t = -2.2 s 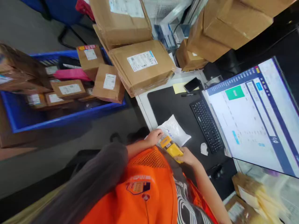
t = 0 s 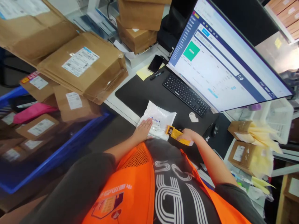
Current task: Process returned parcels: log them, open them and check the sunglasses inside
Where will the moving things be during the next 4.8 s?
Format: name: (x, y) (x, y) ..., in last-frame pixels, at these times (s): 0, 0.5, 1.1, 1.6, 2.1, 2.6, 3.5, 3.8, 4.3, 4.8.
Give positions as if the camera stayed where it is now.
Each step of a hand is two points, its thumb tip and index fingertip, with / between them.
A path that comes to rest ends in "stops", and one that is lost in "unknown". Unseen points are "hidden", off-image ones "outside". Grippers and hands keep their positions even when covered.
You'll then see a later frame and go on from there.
white plastic mailer parcel: (158, 121) (155, 122) (156, 120) (156, 119) (189, 125) (161, 121) (159, 121) stops
yellow tape dispenser: (178, 135) (181, 136) (187, 138) (187, 141) (217, 147) (167, 135) (159, 134) (167, 133) (175, 135) (174, 139)
left hand: (153, 137)/(154, 123) (163, 138)/(167, 126) (167, 129)/(169, 128) (169, 129)/(170, 126) (187, 123)/(188, 126) (148, 123)/(151, 123) (149, 127)/(148, 130) (146, 126)/(145, 129) (142, 126)/(144, 128) (153, 134)/(158, 126)
right hand: (176, 140)/(181, 138) (181, 142)/(185, 140) (186, 142)/(189, 142) (187, 146)/(189, 145) (230, 161)/(225, 156) (170, 140)/(169, 138) (162, 139)/(163, 139) (171, 137)/(172, 137) (178, 139)/(179, 139) (179, 144)/(180, 146)

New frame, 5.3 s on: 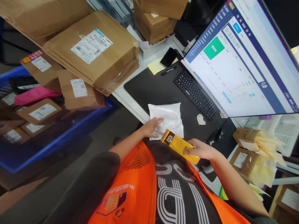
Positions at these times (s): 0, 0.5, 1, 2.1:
yellow tape dispenser: (180, 146) (162, 153) (162, 151) (177, 141)
left hand: (158, 137)/(164, 121) (151, 133)/(161, 124) (149, 130)/(159, 125) (155, 126)/(162, 121)
right hand: (184, 154)/(186, 154) (163, 161)/(174, 160) (165, 159)/(167, 162) (179, 147)/(182, 148)

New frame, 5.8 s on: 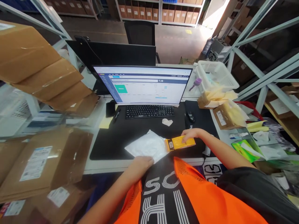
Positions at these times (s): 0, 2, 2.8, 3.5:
white plastic mailer parcel: (147, 147) (165, 152) (156, 138) (168, 134)
yellow tape dispenser: (180, 143) (180, 129) (190, 98) (196, 91)
left hand: (149, 164)/(152, 164) (174, 153)/(174, 155) (151, 137)/(155, 128) (168, 131)/(170, 129)
right hand: (183, 144)/(183, 145) (181, 137)/(182, 133) (186, 101)/(189, 101) (184, 119)/(178, 112)

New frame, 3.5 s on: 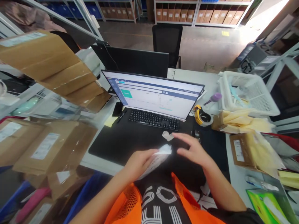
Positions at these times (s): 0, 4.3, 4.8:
white plastic mailer parcel: (155, 161) (149, 158) (149, 158)
right hand: (178, 148)/(174, 136) (195, 139)/(200, 134) (195, 138)/(198, 132)

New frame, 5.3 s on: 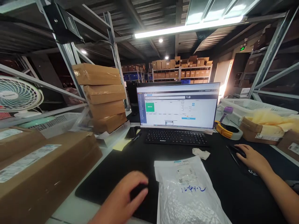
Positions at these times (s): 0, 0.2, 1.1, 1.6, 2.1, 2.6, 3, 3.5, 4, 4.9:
black computer mouse: (239, 151) (239, 149) (236, 149) (234, 149) (230, 148) (232, 149) (234, 148) (234, 151) stops
left hand: (143, 186)/(145, 182) (158, 147)/(159, 144) (163, 142)/(160, 137) stops

